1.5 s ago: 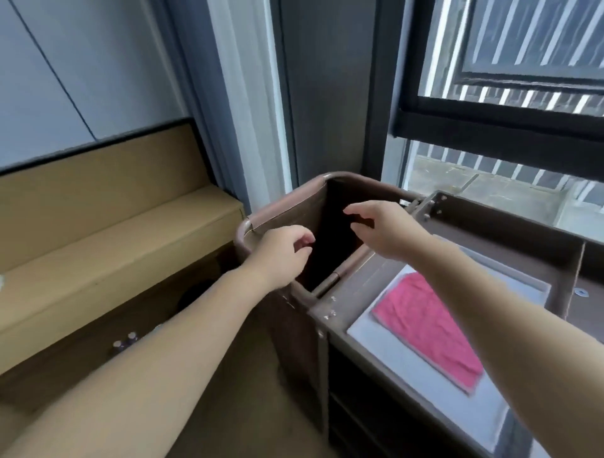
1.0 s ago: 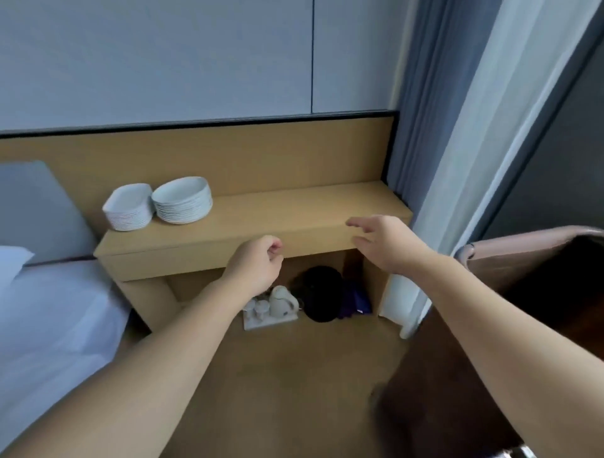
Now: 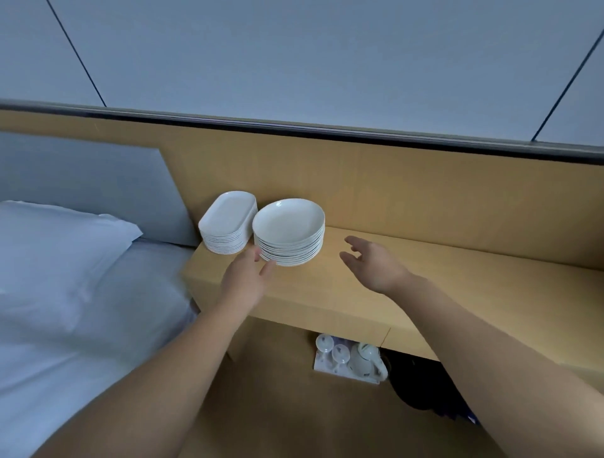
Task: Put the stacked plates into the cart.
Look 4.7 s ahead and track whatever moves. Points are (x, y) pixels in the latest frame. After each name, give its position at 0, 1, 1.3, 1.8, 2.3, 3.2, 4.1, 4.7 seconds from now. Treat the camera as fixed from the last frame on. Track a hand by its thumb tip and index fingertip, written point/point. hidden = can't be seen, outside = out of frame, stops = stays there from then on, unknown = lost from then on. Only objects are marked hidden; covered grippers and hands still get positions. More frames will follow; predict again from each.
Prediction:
stack of round white plates: (289, 225) (289, 221) (289, 223) (288, 219) (292, 220) (316, 211) (293, 220) (333, 228)
left hand: (272, 257)/(260, 247) (274, 217)/(259, 212) (275, 220)/(258, 213) (276, 215)/(257, 208) (278, 212)/(263, 206) (301, 201)/(289, 192) (282, 214)/(279, 199) (324, 206)/(330, 182)
right hand: (341, 251)/(346, 236) (310, 213)/(317, 213) (309, 217)/(318, 212) (310, 216)/(316, 207) (312, 216)/(317, 205) (332, 203)/(350, 192) (310, 210)/(332, 208) (353, 228)/(389, 223)

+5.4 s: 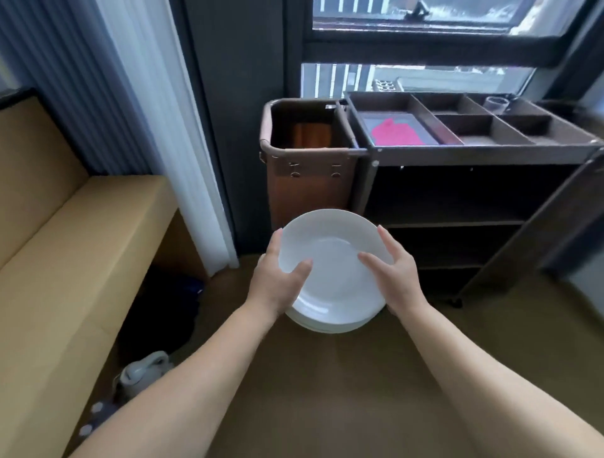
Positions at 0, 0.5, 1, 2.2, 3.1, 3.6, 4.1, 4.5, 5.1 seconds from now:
stack of round white plates: (332, 269) (449, 280) (470, 258) (410, 203) (405, 186) stops
left hand: (312, 257)/(297, 230) (448, 255)/(436, 227) (486, 236)/(471, 215) (419, 198)/(403, 192) (413, 202)/(401, 189) (411, 211)/(403, 198) (378, 234)/(352, 225) (233, 450)/outside outside
right hand: (360, 251)/(378, 223) (497, 268)/(522, 250) (524, 240)/(534, 224) (440, 197)/(440, 192) (419, 204)/(433, 187) (422, 210)/(416, 202) (395, 211)/(384, 204) (268, 339)/(235, 324) (57, 384)/(27, 375)

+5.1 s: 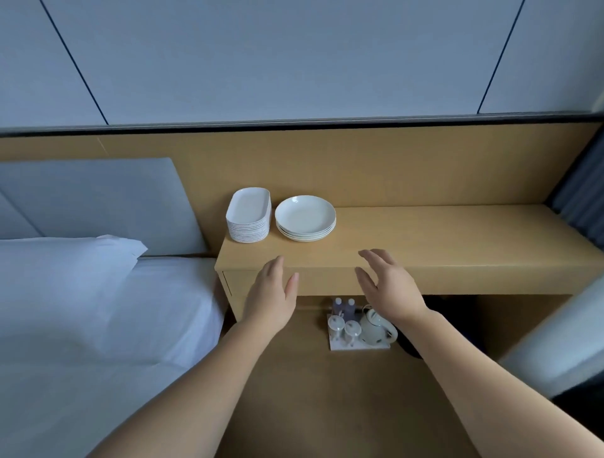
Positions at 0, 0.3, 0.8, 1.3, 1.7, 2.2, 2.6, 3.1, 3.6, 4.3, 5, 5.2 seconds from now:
stack of round white plates: (306, 217) (306, 217) (306, 217) (305, 217) (312, 213) (371, 203) (445, 255) outside hidden hidden hidden hidden
left hand: (295, 272)/(281, 253) (301, 240)/(285, 229) (292, 212)/(278, 204) (295, 210)/(273, 202) (303, 207)/(284, 202) (361, 193)/(348, 181) (437, 238)/(428, 215) outside unknown
right hand: (359, 268)/(361, 251) (362, 230)/(362, 219) (327, 208)/(333, 198) (310, 216)/(331, 203) (312, 213)/(337, 202) (373, 202)/(412, 197) (448, 254)/(520, 268) unknown

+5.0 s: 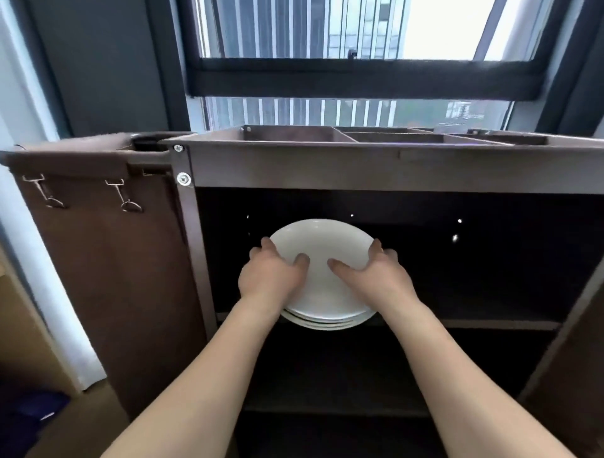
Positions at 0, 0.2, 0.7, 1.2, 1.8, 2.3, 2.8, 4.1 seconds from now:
stack of round white plates: (324, 272) (325, 271) (332, 249) (333, 247) (329, 243) (322, 246) (319, 246) (261, 93)
left hand: (299, 252)/(265, 240) (301, 244)/(270, 230) (307, 221)/(286, 219) (306, 221)/(284, 218) (302, 212)/(285, 217) (295, 216)/(281, 222) (298, 222)/(281, 214) unknown
right hand: (330, 259)/(372, 238) (332, 251)/(365, 237) (343, 227)/(364, 224) (358, 229)/(370, 226) (350, 219)/(359, 221) (343, 220)/(361, 217) (334, 233)/(345, 221) unknown

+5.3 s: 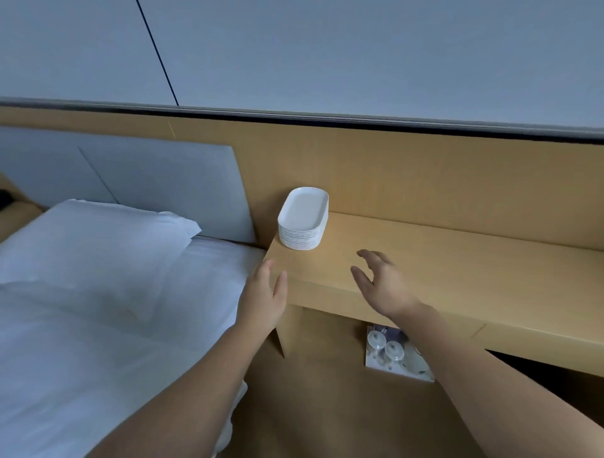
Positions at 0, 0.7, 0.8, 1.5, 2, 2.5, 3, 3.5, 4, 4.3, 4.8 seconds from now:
stack of oblong white plates: (303, 212) (303, 212) (304, 211) (312, 222) (336, 235) (335, 233) (343, 228) (389, 214) (451, 225) (489, 277) outside
left hand: (282, 270)/(271, 256) (288, 215)/(278, 210) (290, 215)/(277, 211) (297, 216)/(292, 211) (316, 216)/(310, 208) (317, 226)/(303, 220) (327, 219)/(308, 212) (376, 203)/(353, 186) (437, 209)/(425, 187) (474, 257)/(476, 232) outside
right hand: (355, 267)/(360, 252) (324, 208)/(335, 201) (320, 201)/(330, 197) (330, 205)/(335, 208) (367, 215)/(370, 228) (358, 220)/(363, 224) (366, 218)/(374, 218) (402, 208)/(435, 205) (456, 220)/(520, 229) (494, 271)/(587, 310) outside

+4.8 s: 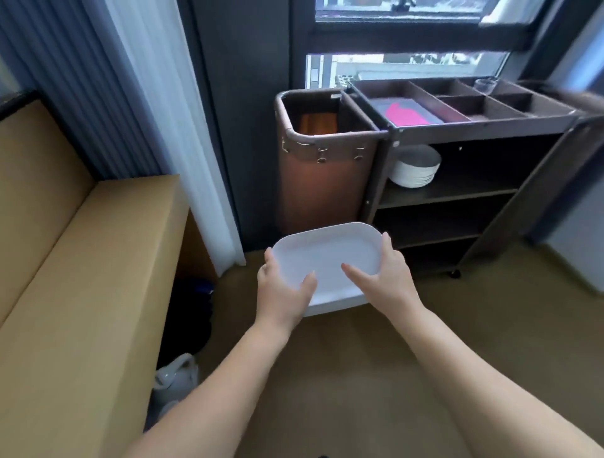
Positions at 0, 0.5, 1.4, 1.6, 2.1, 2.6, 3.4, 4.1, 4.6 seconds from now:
stack of oblong white plates: (327, 266) (543, 235) (562, 172) (550, 168) (512, 170) (506, 166) (515, 158) (552, 154) hidden
left hand: (315, 269)/(276, 245) (503, 235)/(468, 218) (530, 183)/(509, 179) (518, 179)/(489, 173) (490, 177)/(467, 172) (483, 173)/(463, 169) (488, 178)/(468, 173) (478, 243)/(457, 246) (414, 410)/(389, 452)
right hand: (343, 262)/(386, 228) (531, 242)/(556, 228) (545, 184)/(557, 175) (534, 178)/(541, 169) (502, 178)/(512, 169) (495, 174)/(502, 165) (498, 182)/(499, 168) (483, 204)/(460, 199) (397, 312)/(367, 309)

